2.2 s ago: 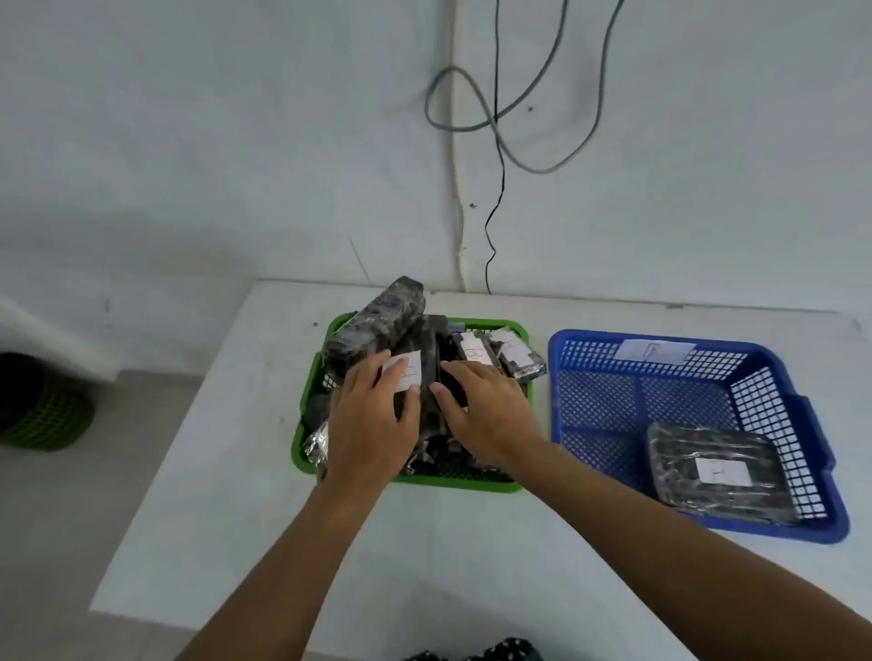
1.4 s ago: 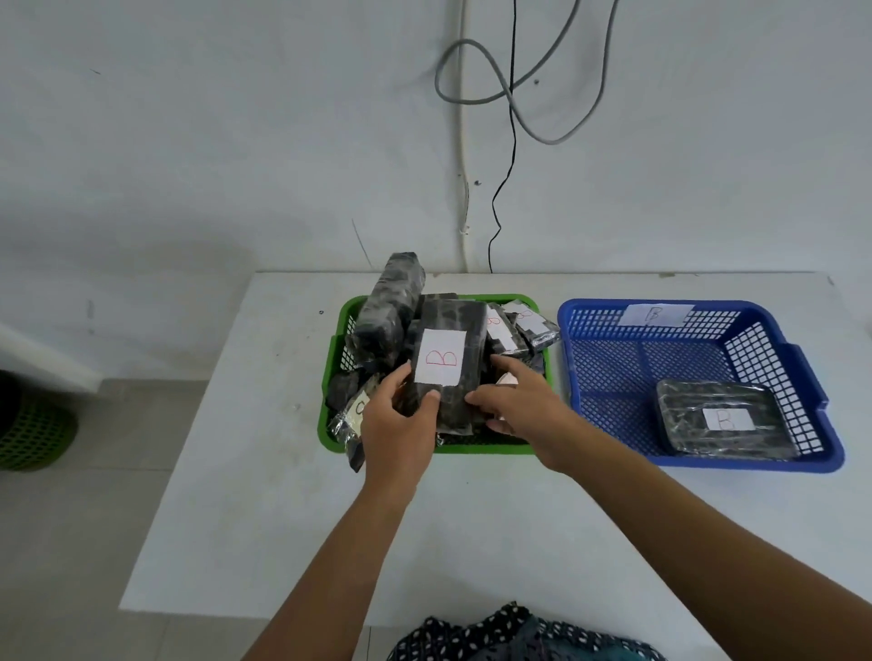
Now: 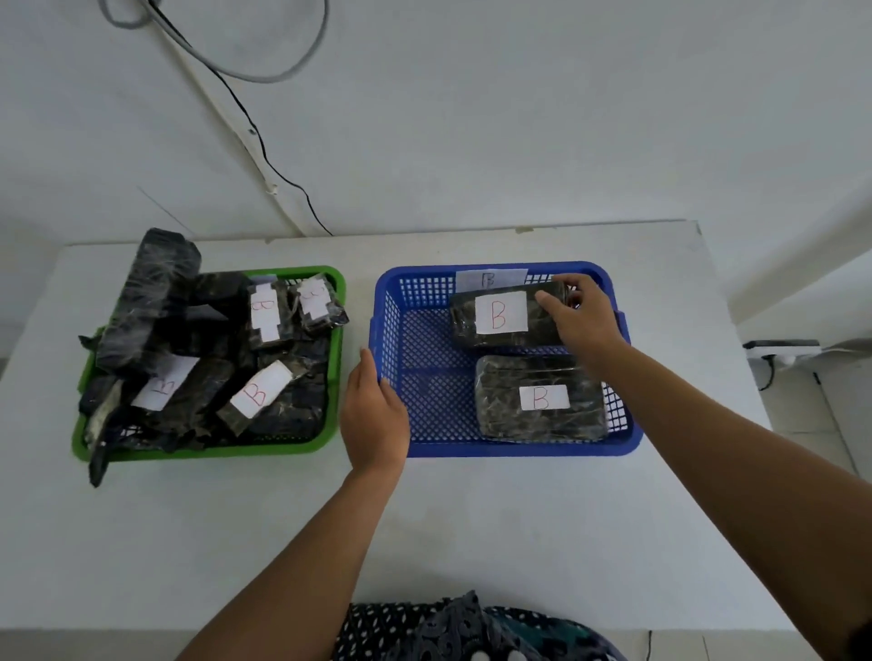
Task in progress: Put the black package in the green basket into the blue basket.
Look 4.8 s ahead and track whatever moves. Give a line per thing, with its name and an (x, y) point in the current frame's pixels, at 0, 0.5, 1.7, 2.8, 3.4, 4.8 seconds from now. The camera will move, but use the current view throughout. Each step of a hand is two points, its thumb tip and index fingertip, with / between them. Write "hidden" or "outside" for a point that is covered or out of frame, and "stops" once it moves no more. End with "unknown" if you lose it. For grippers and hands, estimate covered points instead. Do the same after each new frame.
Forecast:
small narrow black package labeled B: (267, 313) (267, 313) (258, 310) (442, 315) (409, 333) (394, 343)
left hand: (381, 377)/(360, 346) (377, 379)/(356, 353) (224, 314)/(229, 289) (375, 328)/(367, 297) (381, 357)/(385, 370) (289, 284)/(285, 269)
right hand: (541, 291)/(552, 279) (522, 329)/(540, 297) (244, 328)/(285, 294) (455, 321)/(461, 311) (424, 344)/(422, 334) (328, 307)/(337, 292)

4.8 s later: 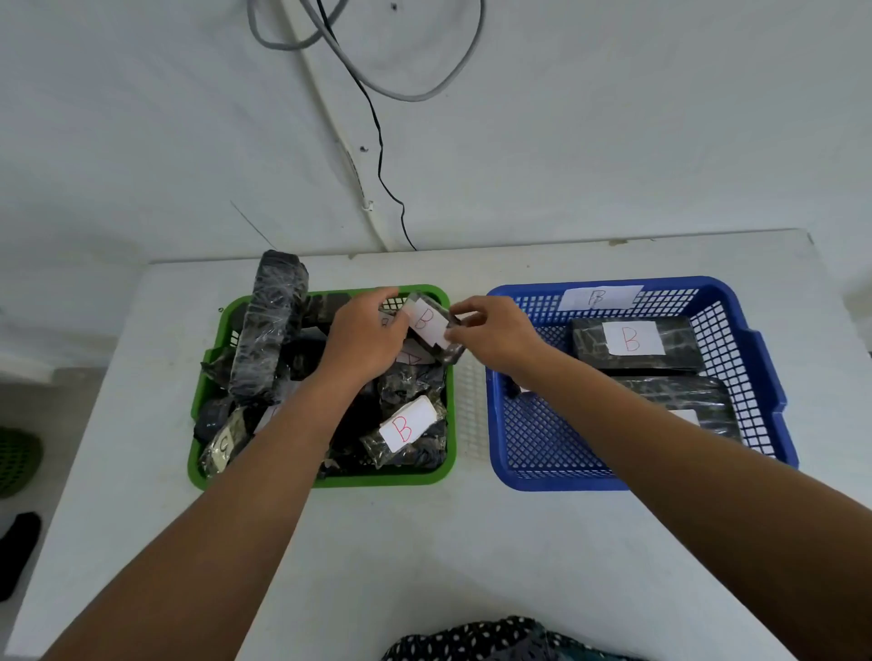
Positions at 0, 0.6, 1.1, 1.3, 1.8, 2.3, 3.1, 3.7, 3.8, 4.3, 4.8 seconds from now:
small flat black package labeled B: (432, 326) (507, 325) (555, 411) (537, 420) (542, 420) (553, 454) stops
small slim black package labeled B: (405, 428) (405, 428) (405, 428) (405, 428) (405, 428) (405, 428) (405, 428) (409, 426) (412, 429) (517, 362) (561, 347)
left hand: (408, 307)/(397, 290) (475, 315)/(472, 290) (497, 404)/(498, 386) (491, 418)/(493, 437) (497, 422)/(500, 428) (498, 421)/(500, 428) (467, 424)/(469, 399) (392, 456)/(378, 419) (389, 456)/(384, 420) (455, 384)/(446, 354) (494, 362)/(508, 360)
right hand: (446, 330)/(449, 313) (523, 326)/(513, 306) (567, 421)/(574, 397) (550, 428)/(554, 405) (565, 425)/(558, 424) (576, 438)/(544, 417) (517, 404)/(506, 381) (426, 423)/(417, 389) (427, 428)/(422, 400) (538, 369)/(538, 357) (566, 361)/(569, 342)

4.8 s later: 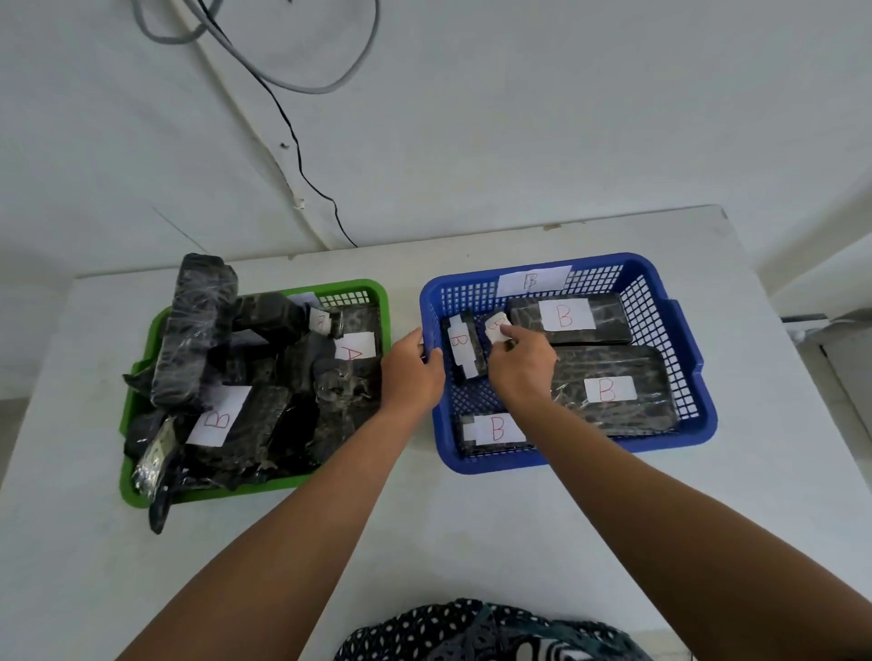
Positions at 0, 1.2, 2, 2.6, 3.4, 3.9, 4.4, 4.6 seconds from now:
small thin black package labeled B: (319, 323) (316, 320) (318, 302) (257, 295) (493, 352) (480, 390) (477, 390) hidden
left hand: (432, 350)/(446, 347) (310, 308)/(306, 287) (279, 308)/(276, 281) (258, 315)/(261, 312) (436, 354)/(428, 331) (425, 367)/(424, 347) (425, 361)/(408, 335) (343, 359)/(342, 336)
right hand: (504, 344)/(506, 326) (380, 322)/(383, 292) (316, 285)/(298, 252) (286, 293)/(287, 280) (518, 348)/(510, 342) (507, 376)/(492, 372) (494, 358)/(490, 357) (425, 355)/(423, 339)

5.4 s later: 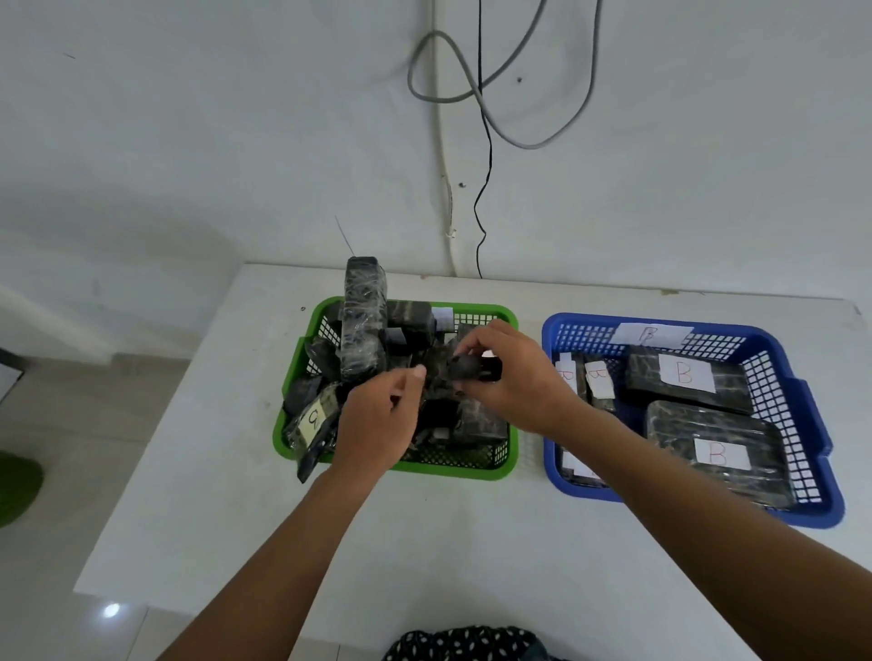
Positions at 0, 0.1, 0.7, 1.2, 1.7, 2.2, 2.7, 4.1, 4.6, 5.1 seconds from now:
flat glossy black package labeled B: (461, 369) (456, 377) (448, 368) (594, 393) (711, 385) (697, 374) (709, 367) stops
small boxy black package labeled B: (439, 368) (439, 368) (439, 368) (439, 368) (439, 368) (439, 368) (439, 368) (457, 367) (475, 365) (473, 357)
left hand: (419, 367)/(424, 393) (406, 342)/(419, 370) (428, 366)/(408, 338) (548, 368)/(533, 353) (551, 380)/(530, 354) (549, 383)/(531, 357) (552, 383)/(532, 357) (421, 413)/(422, 385) (458, 374)/(443, 335) (456, 360)/(449, 347)
right hand: (457, 383)/(458, 361) (456, 385)/(451, 364) (478, 355)/(480, 335) (616, 384)/(610, 364) (733, 369)/(725, 351) (705, 367)/(698, 338) (702, 392)/(710, 344) (463, 391)/(463, 343) (487, 326)/(468, 355) (489, 343)/(494, 340)

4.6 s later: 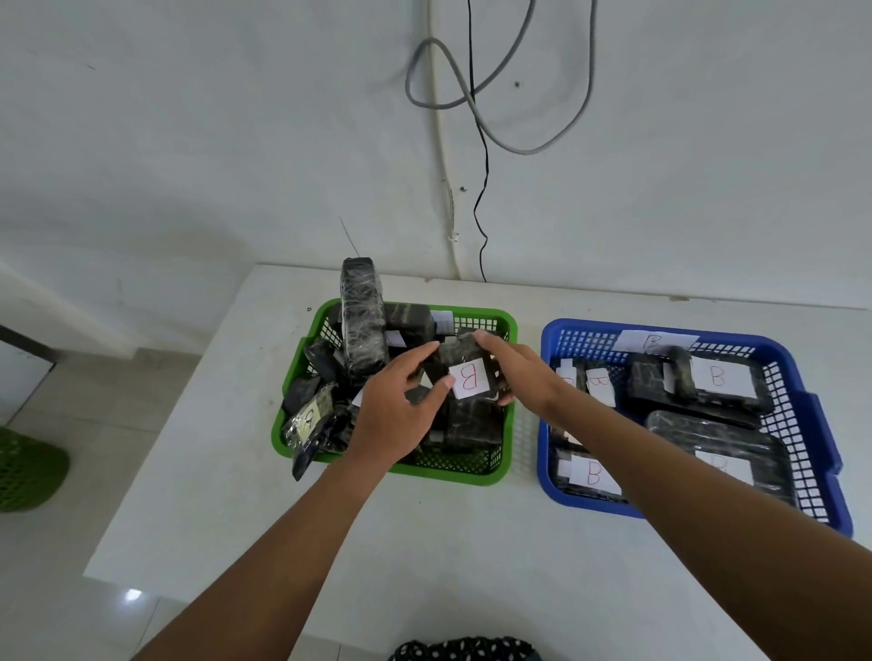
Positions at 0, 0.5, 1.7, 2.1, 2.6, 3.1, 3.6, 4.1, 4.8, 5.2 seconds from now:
small boxy black package labeled B: (467, 369) (467, 362) (598, 369) stops
long black package labeled A: (362, 318) (362, 318) (362, 318) (362, 318) (362, 318) (361, 313) (388, 323) (404, 342) (462, 340) (469, 377)
left hand: (449, 378)/(435, 339) (448, 365)/(443, 351) (549, 369)/(540, 351) (547, 371)/(537, 350) (459, 342)/(456, 324) (336, 349)/(342, 328) (346, 318)/(338, 290) (363, 310)/(372, 299) (407, 341)/(414, 324) (382, 385)/(382, 357)
right hand: (479, 331)/(461, 360) (481, 348)/(487, 345) (592, 354)/(591, 339) (593, 387)/(590, 344) (513, 360)/(516, 316) (357, 357)/(376, 315) (429, 330)/(411, 317) (419, 331)/(422, 330) (459, 328)/(476, 325) (461, 356)/(476, 340)

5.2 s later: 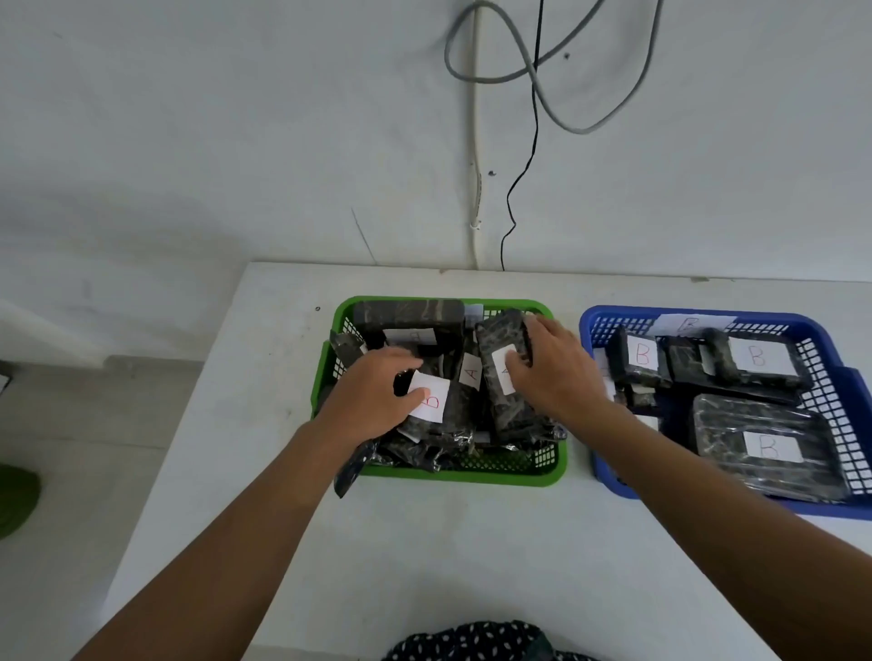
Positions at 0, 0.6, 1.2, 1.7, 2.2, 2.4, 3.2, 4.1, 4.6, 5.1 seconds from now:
long black package labeled A: (512, 373) (508, 349) (508, 349) (508, 349) (508, 349) (508, 349) (508, 349) (509, 355) (526, 327) (530, 320)
squarish black package labeled B: (435, 406) (432, 408) (475, 380) (543, 359) (756, 390) (785, 422) (779, 451) stops
left hand: (425, 389)/(419, 358) (407, 401)/(406, 393) (439, 361)/(435, 342) (495, 328)/(499, 316) (640, 381)/(613, 355) (614, 404)/(585, 380) (605, 413)/(585, 394) (481, 364)/(471, 333) (490, 305)/(453, 287) (501, 325)/(491, 321)
right hand: (508, 353)/(519, 334) (430, 404)/(431, 370) (477, 375)/(491, 354) (571, 320)/(559, 312) (788, 366)/(783, 361) (814, 396)/(809, 393) (767, 448)/(786, 402) (513, 398)/(536, 339) (562, 347)/(548, 317) (537, 326)/(546, 311)

